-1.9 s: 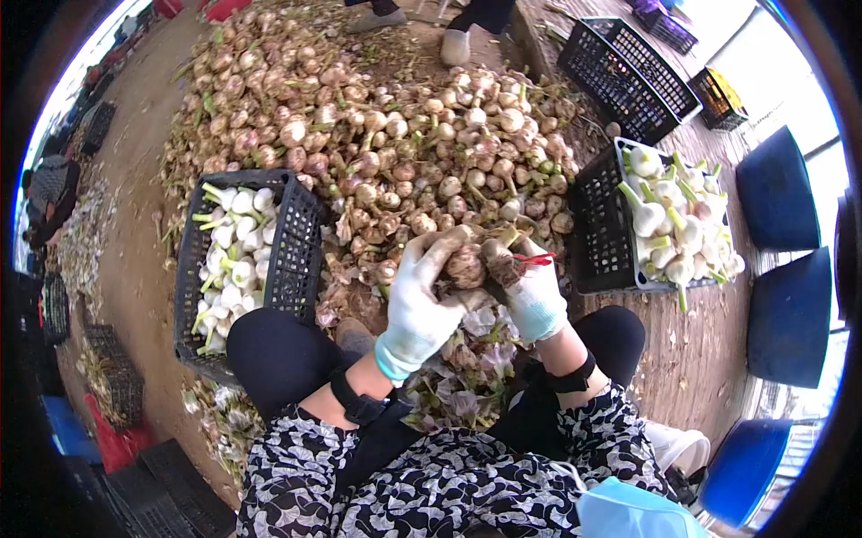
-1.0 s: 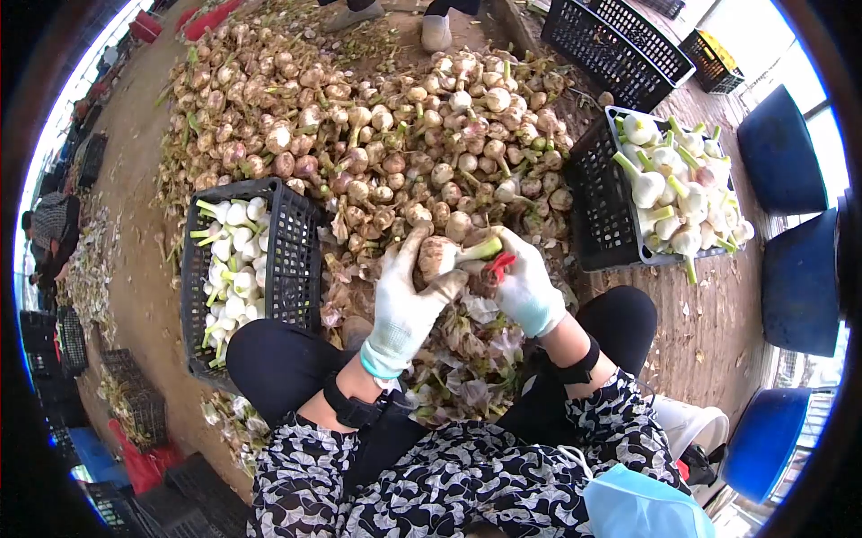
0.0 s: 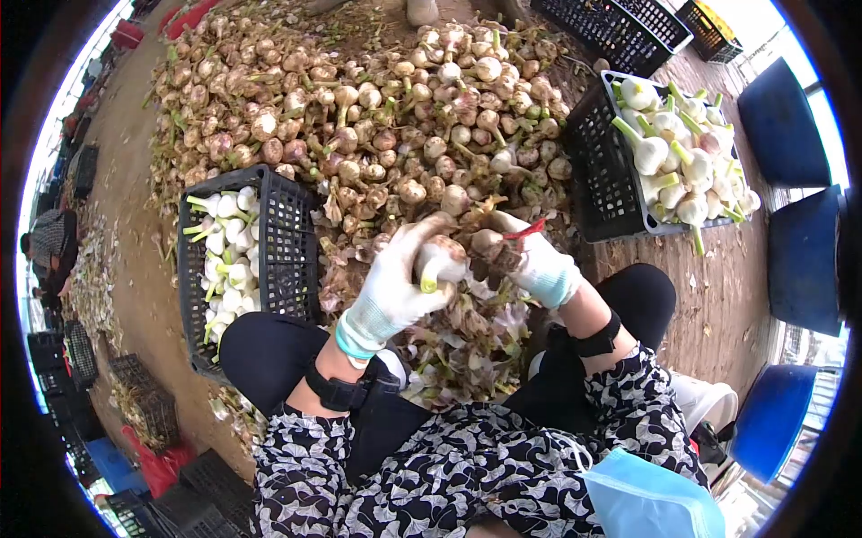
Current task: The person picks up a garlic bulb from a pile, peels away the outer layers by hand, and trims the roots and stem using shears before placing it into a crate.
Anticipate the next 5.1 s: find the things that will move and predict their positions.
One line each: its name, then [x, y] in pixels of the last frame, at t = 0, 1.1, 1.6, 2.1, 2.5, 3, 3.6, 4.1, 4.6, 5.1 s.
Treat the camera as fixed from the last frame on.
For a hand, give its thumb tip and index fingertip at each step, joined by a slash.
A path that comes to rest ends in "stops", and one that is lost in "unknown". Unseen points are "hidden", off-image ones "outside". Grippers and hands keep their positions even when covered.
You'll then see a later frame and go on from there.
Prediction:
small red-handled shears: [525, 231] [516, 230] [500, 236] [443, 268] [469, 280] [733, 135] [434, 221] [455, 305] [536, 230] [525, 223]
garlic bulb with green stem: [442, 261] [451, 244] [408, 259] [380, 271] [385, 260] [752, 144] hidden hidden hidden hidden
large garlic bulb with green stem: hidden hidden hidden hidden hidden hidden hidden [428, 256] [463, 236] [463, 239]
left hand: [445, 287]/[439, 220] [447, 267]/[440, 203] [376, 218]/[397, 197] [368, 248]/[384, 224] [366, 233]/[391, 208] [365, 209]/[388, 196] [362, 217]/[375, 205] [413, 229]/[436, 220] [485, 267]/[449, 200] [484, 261]/[448, 196]
right hand: [475, 250]/[468, 234] [473, 245]/[467, 215] [447, 241]/[443, 229] [402, 298]/[393, 266] [437, 289]/[433, 249] [729, 122]/[738, 114] [453, 210]/[453, 184] [465, 248]/[426, 192] [497, 214]/[499, 194] [509, 233]/[504, 198]

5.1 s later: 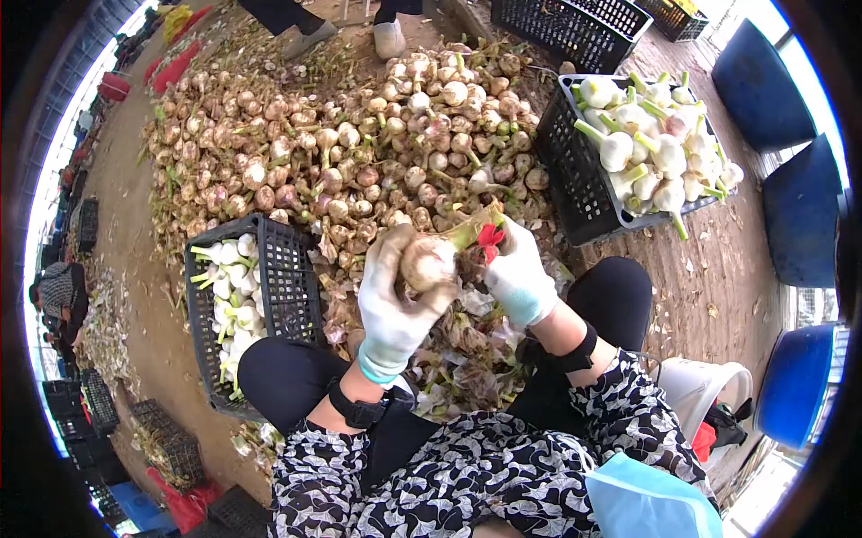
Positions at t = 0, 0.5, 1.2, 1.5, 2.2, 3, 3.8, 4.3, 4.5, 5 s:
small red-handled shears: [489, 241] [498, 248] [469, 311] [495, 244] [518, 237] [496, 247] [462, 296] [741, 109] [734, 122] [434, 219]
large garlic bulb with green stem: [430, 264] [420, 260] [410, 281] [432, 284] [428, 277] [381, 283] [432, 283] [748, 118] hidden hidden
left hand: [449, 282]/[409, 228] [426, 273]/[410, 233] [403, 301]/[408, 248] [442, 310]/[420, 245] [424, 295]/[424, 243] [347, 255]/[378, 240] [391, 245]/[428, 241] [405, 248]/[420, 240] [396, 243]/[413, 237] [350, 244]/[359, 234]
right hand: [475, 252]/[466, 220] [459, 249]/[451, 232] [484, 287]/[471, 275] [450, 263]/[440, 245] [474, 253]/[466, 251] [464, 258]/[469, 250] [458, 285]/[445, 259] [732, 113]/[742, 113] [724, 119]/[726, 115] [454, 216]/[449, 198]

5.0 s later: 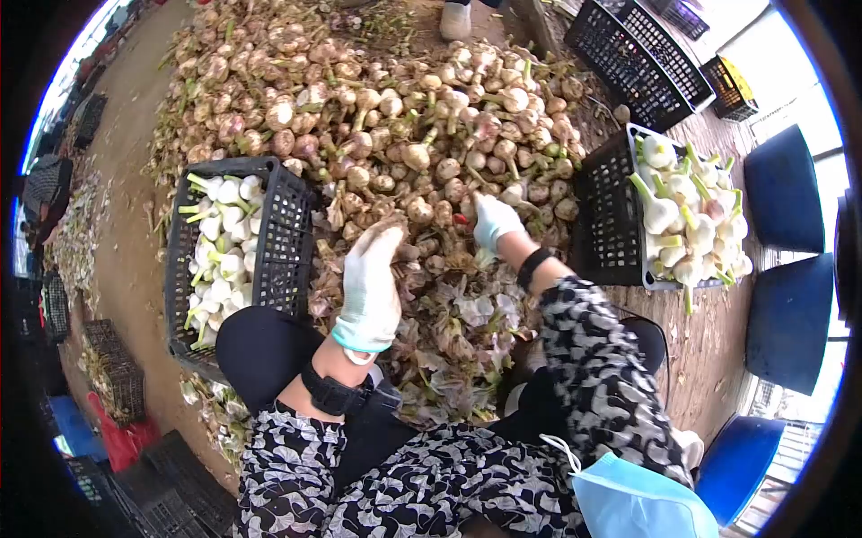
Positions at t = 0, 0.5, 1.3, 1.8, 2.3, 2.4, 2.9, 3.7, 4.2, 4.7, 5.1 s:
small red-handled shears: [462, 219] [537, 223] [555, 278] [538, 264] [587, 252] [554, 265] [477, 362] [506, 229] [593, 257] [571, 265] [497, 321]
small garlic bulb with green stem: hidden [470, 277] [486, 268] [473, 268] [570, 233] [552, 219] [490, 235] [452, 226] [521, 300] [527, 273] [519, 274]
left hand: [390, 230]/[400, 220] [447, 259]/[476, 253] [491, 296]/[479, 244] [475, 260]/[471, 237] [455, 267]/[467, 248] [460, 274]/[471, 249] [379, 232]/[385, 214] [402, 248]/[402, 221] [487, 300]/[491, 254] [484, 273]/[486, 236] [475, 248]/[494, 236]
right hand: [483, 223]/[482, 203] [536, 254]/[495, 194] [519, 273]/[517, 255] [514, 278]/[506, 246] [547, 250]/[536, 234] [528, 267]/[515, 253] [493, 351]/[489, 342] [500, 245]/[488, 228] [519, 290]/[515, 265] [513, 263]/[511, 249] [503, 285]/[507, 275]

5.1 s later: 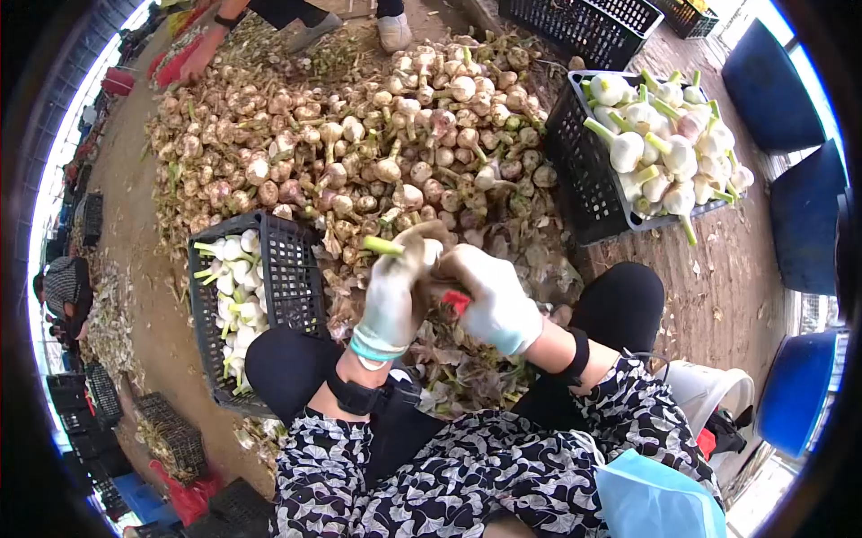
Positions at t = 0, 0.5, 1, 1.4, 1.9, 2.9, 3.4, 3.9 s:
small red-handled shears: [457, 301] [499, 232] [516, 250] [564, 237] [504, 187] [408, 121] [612, 66] [713, 69]
small garlic bulb with green stem: [424, 252] [386, 270] [422, 278] [427, 259] [461, 257] [349, 147] [567, 86] [668, 79]
left hand: [409, 240]/[435, 224] [356, 242]/[392, 222] [401, 238]/[435, 215] [390, 222]/[413, 205] [345, 223]/[383, 204] [288, 241]/[304, 221] [343, 243]/[365, 229] [420, 257]/[426, 242]
right hand: [455, 266]/[454, 255] [474, 254]/[466, 222] [465, 267]/[473, 248] [509, 248]/[496, 238] [518, 215]/[464, 210] [383, 124]/[375, 117] [577, 71]/[562, 73] [683, 80]/[667, 69]

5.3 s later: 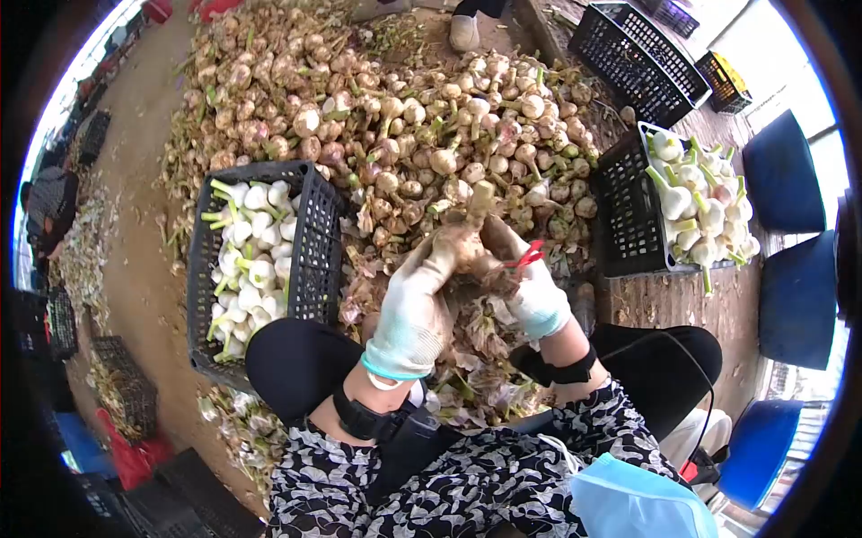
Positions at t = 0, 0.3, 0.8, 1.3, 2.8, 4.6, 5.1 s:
small red-handled shears: [529, 254] [550, 245] [549, 250] [585, 229] [562, 252] [556, 258] [517, 283]
garlic bulb with green stem: [458, 246] [475, 248] [483, 252] [487, 261] [506, 283] [485, 273] hidden
left hand: [447, 245]/[461, 228] [508, 280]/[466, 214] [507, 274]/[481, 218] [493, 258]/[488, 228] [517, 299]/[491, 236] [456, 248]/[476, 211] [350, 208]/[294, 180]
right hand: [483, 259]/[485, 214] [500, 250]/[509, 222] [519, 259]/[512, 240] [537, 255]/[519, 239] [526, 277]/[526, 267] [519, 268]/[506, 235] [527, 290]/[526, 273]

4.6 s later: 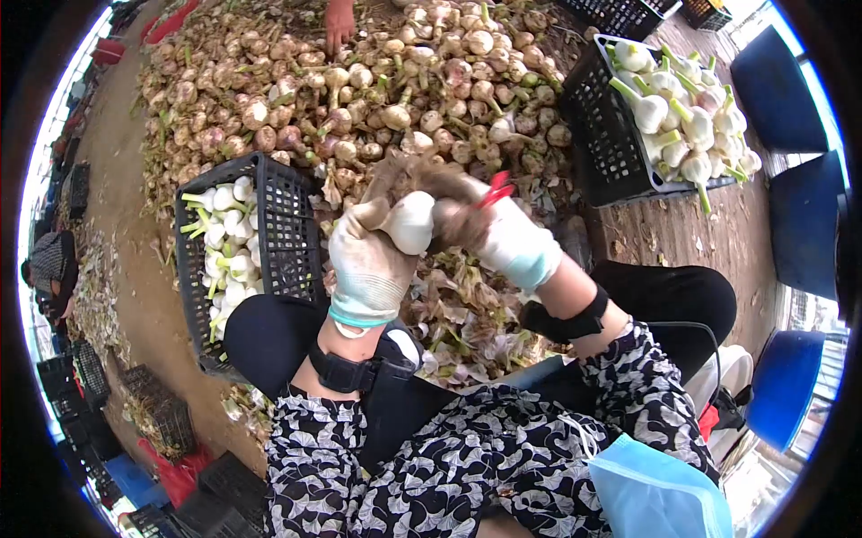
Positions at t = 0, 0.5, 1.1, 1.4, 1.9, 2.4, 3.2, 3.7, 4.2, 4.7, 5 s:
small red-handled shears: [496, 191] [483, 227] [477, 245] [490, 233] [552, 215] [539, 201] [497, 211] [551, 186] [500, 241] [511, 234] [525, 214]
garlic bulb with green stem: hidden hidden hidden [476, 235] [440, 196] [447, 209] [434, 215] [455, 215] [453, 236] [456, 227] [455, 219]
left hand: [369, 202]/[391, 158] [258, 190]/[209, 180] [369, 193]/[371, 176] [424, 212]/[421, 198] [444, 202]/[430, 165] [462, 244]/[433, 178] [408, 194]/[437, 187] [433, 197]/[441, 178] [469, 266]/[450, 192] [466, 254]/[451, 195] [452, 231]/[447, 181]
right hand: [453, 210]/[433, 177] [507, 232]/[504, 215] [479, 250]/[483, 231] [482, 237]/[472, 200] [497, 212]/[498, 186] [484, 204]/[480, 186] [472, 221]/[466, 207] [507, 219]/[492, 203] [509, 243]/[506, 239] [493, 225]/[502, 212] [487, 228]/[496, 220]

